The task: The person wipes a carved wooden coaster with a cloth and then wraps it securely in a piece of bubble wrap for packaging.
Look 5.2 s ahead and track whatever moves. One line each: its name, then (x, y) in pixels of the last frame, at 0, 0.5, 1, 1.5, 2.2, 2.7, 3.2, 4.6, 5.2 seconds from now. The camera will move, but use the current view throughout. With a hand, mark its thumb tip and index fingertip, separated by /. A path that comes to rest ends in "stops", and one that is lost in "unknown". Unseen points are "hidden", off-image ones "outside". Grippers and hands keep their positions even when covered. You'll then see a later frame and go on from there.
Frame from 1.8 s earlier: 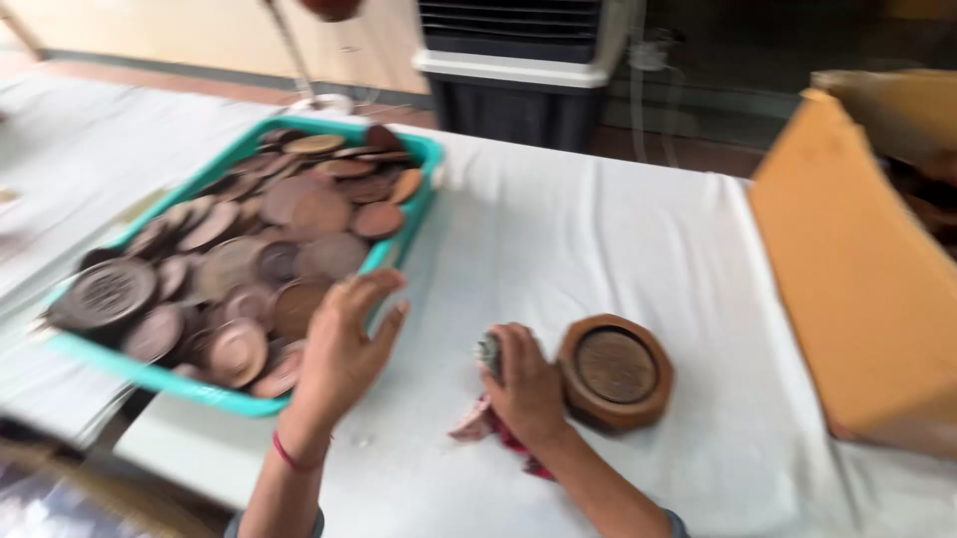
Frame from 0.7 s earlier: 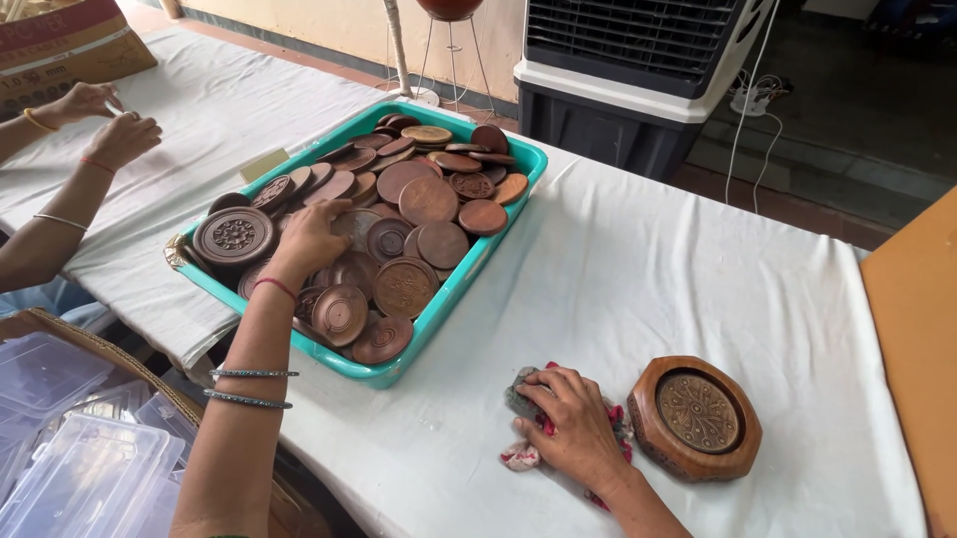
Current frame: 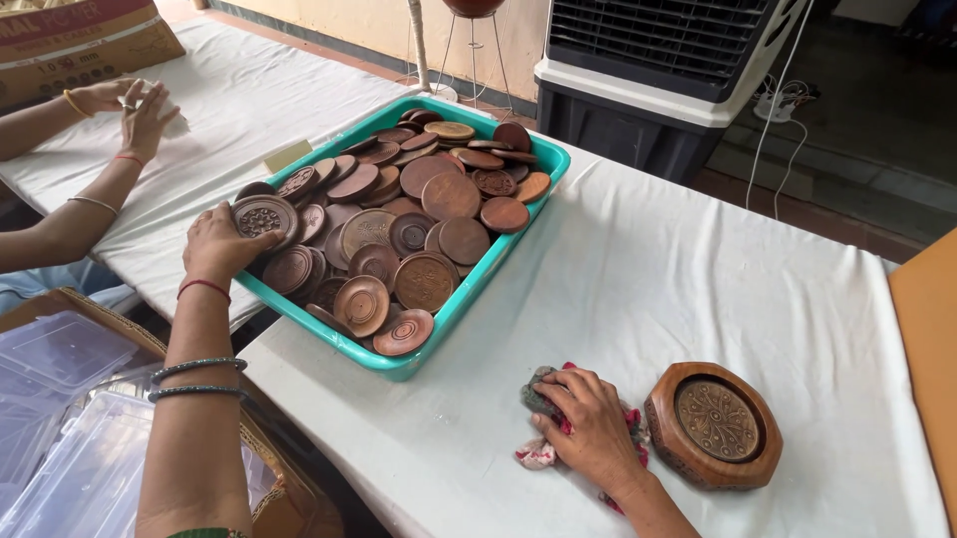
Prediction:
round carved wooden coaster: (262, 223) (249, 215) (570, 340) (586, 348) (610, 361) (608, 364) (597, 357) (613, 358) (597, 351)
red and grey patterned cloth: (547, 418) (556, 422) (610, 408) (594, 394) (602, 401) (590, 420) (583, 425) (591, 410) (603, 404)
left hand: (286, 239)/(232, 215) (242, 222)/(217, 208) (562, 325)/(557, 313) (571, 331)/(626, 334) (597, 327)/(630, 321) (594, 328)/(626, 322) (578, 319)/(609, 311) (590, 322)/(638, 330) (569, 315)/(584, 308)
right hand: (531, 421)/(537, 390) (524, 447)/(537, 387) (618, 370)/(622, 348) (594, 386)/(587, 350) (611, 380)/(610, 352) (603, 394)/(602, 366) (596, 399)/(594, 375) (599, 387)/(593, 355) (630, 373)/(620, 376)

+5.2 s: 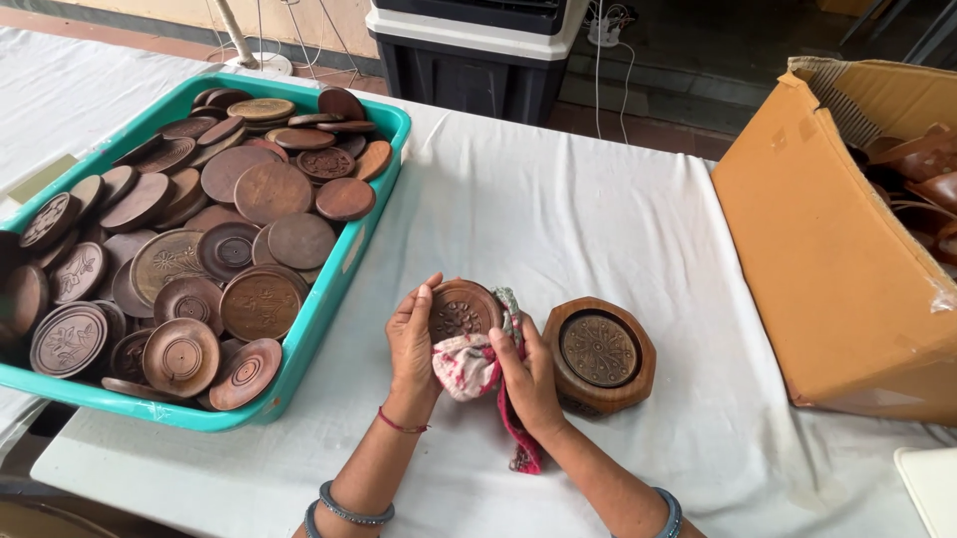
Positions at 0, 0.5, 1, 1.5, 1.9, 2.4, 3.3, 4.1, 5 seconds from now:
round carved wooden coaster: (462, 318) (469, 327) (466, 333) (470, 323) (467, 319) (467, 324) (464, 307) (469, 301) (494, 313)
red and grey patterned cloth: (478, 371) (463, 382) (460, 386) (481, 374) (449, 391) (462, 380) (472, 404) (477, 398) (456, 406)
left hand: (425, 288)/(441, 276) (458, 301)/(507, 301) (451, 301)/(501, 294) (447, 294)/(474, 299) (441, 293)/(477, 289) (437, 294)/(481, 274) (428, 292)/(437, 265) (439, 294)/(447, 293) (442, 297)/(508, 285)
right hand: (497, 333)/(490, 337) (483, 343)/(491, 298) (470, 353)/(475, 306) (493, 330)/(507, 294) (450, 379)/(446, 335) (469, 357)/(480, 302) (487, 338)/(476, 343) (494, 329)/(481, 336) (458, 364)/(455, 317)

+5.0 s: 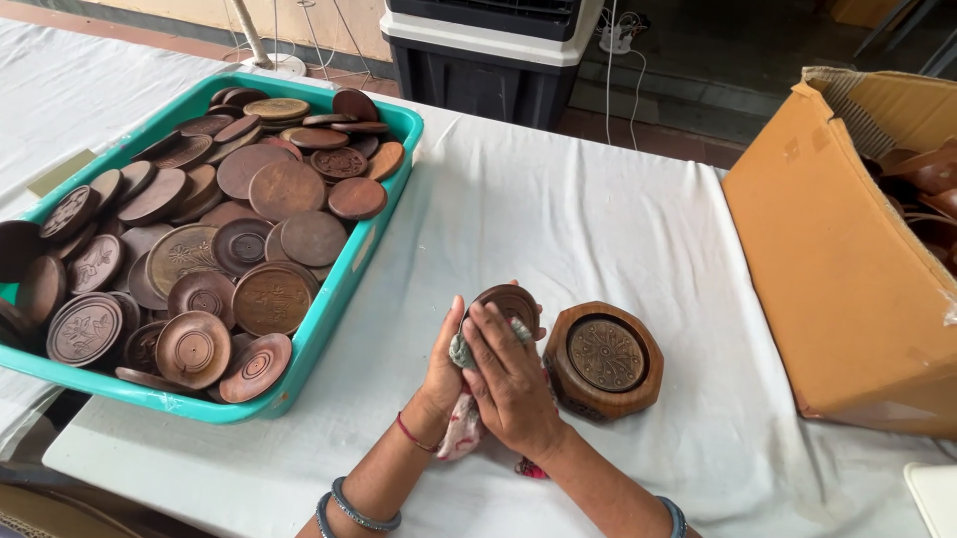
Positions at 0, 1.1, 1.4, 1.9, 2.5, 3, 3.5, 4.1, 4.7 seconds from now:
round carved wooden coaster: (505, 317) (472, 313) (465, 310) (473, 279) (604, 360) (615, 365) (603, 355) (598, 344) (598, 344)
red and grey patterned cloth: (465, 409) (490, 381) (471, 397) (472, 417) (477, 394) (465, 405) (449, 407) (424, 429) (410, 318)
left hand: (454, 299)/(521, 289) (448, 296)/(460, 292) (427, 298)/(445, 299) (446, 289)/(450, 296) (597, 339)/(590, 336) (596, 355)/(597, 325) (608, 379)/(604, 354) (377, 407)/(374, 385) (360, 428)/(362, 411)
right hand: (467, 367)/(466, 320) (517, 325)/(504, 333) (492, 347)/(478, 359) (466, 377)/(488, 377) (463, 401)/(474, 376) (462, 408)/(471, 371) (451, 409)/(452, 369) (432, 412)/(443, 337) (415, 275)/(419, 254)

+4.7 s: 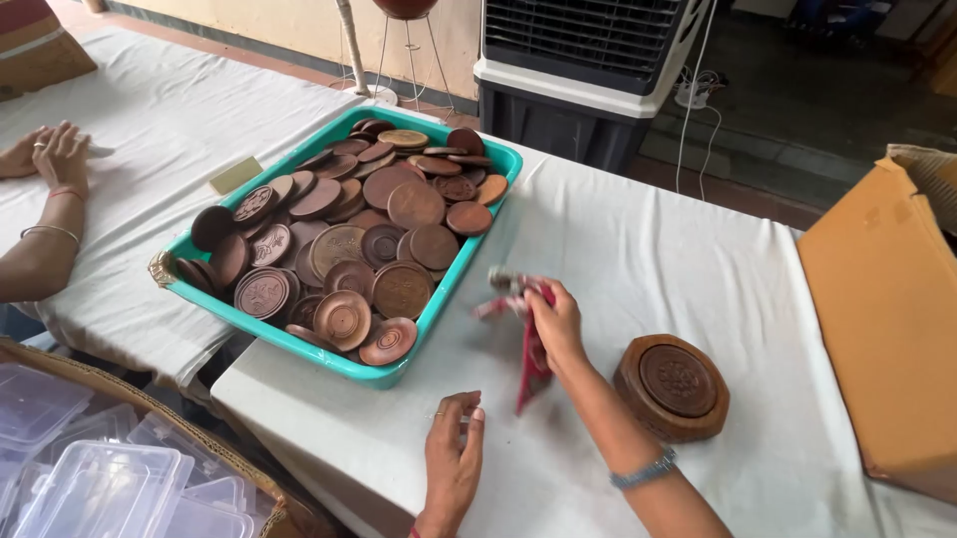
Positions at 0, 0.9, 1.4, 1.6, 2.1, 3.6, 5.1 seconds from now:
red and grey patterned cloth: (526, 329) (451, 322) (845, 497) outside outside stops
left hand: (479, 411)/(479, 398) (475, 407)/(475, 395) (480, 415)/(479, 407) (486, 415)/(486, 405) (579, 400)/(575, 381) outside (566, 379)/(559, 352)
right hand: (526, 295)/(529, 279) (466, 326)/(469, 286) (843, 512)/(875, 464) (935, 531)/outside (777, 418)/(782, 395) (763, 520)/(766, 497) outside

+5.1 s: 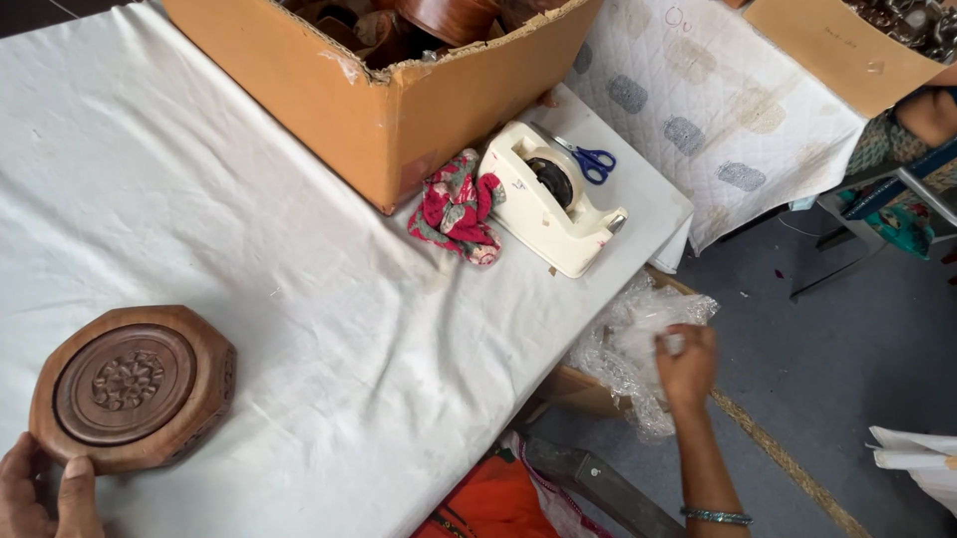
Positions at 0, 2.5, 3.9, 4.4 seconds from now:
sheet of clear bubble wrap: (640, 347) (643, 331) (621, 374) (354, 482)
left hand: (80, 460)/(25, 449) (523, 485)/(545, 462) (582, 479)/(532, 380) (235, 537)/(169, 501)
right hand: (656, 342)/(667, 335) (675, 297)/(689, 300) (618, 350)/(608, 336) (321, 447)/(301, 422)

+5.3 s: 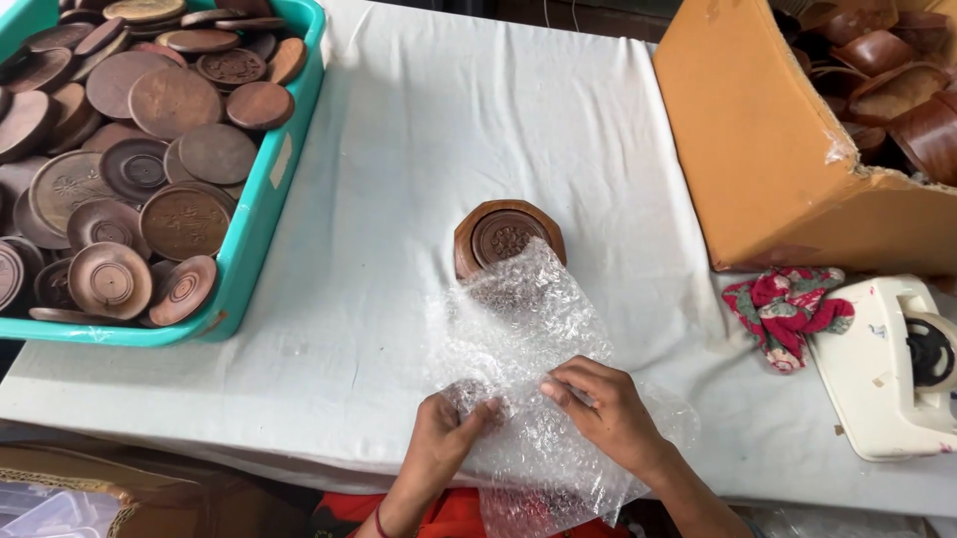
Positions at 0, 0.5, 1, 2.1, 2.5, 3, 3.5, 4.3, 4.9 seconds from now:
sheet of clear bubble wrap: (538, 381) (555, 421) (535, 423) (523, 413) (549, 358) (542, 358) (504, 365) (531, 388) (519, 390)
left hand: (490, 411)/(483, 426) (439, 404)/(452, 401) (374, 378)/(383, 373) (393, 351)/(405, 335) (424, 388)/(422, 312) (446, 354)/(458, 338) (384, 313)/(392, 315) (517, 347)/(486, 291) (490, 335)/(481, 345)
right hand: (544, 392)/(547, 386) (633, 349)/(621, 353) (709, 357)/(705, 339) (561, 400)/(557, 372) (538, 343)/(538, 278) (547, 327)/(548, 282) (545, 315)/(549, 305) (520, 332)/(523, 317) (513, 343)/(522, 341)

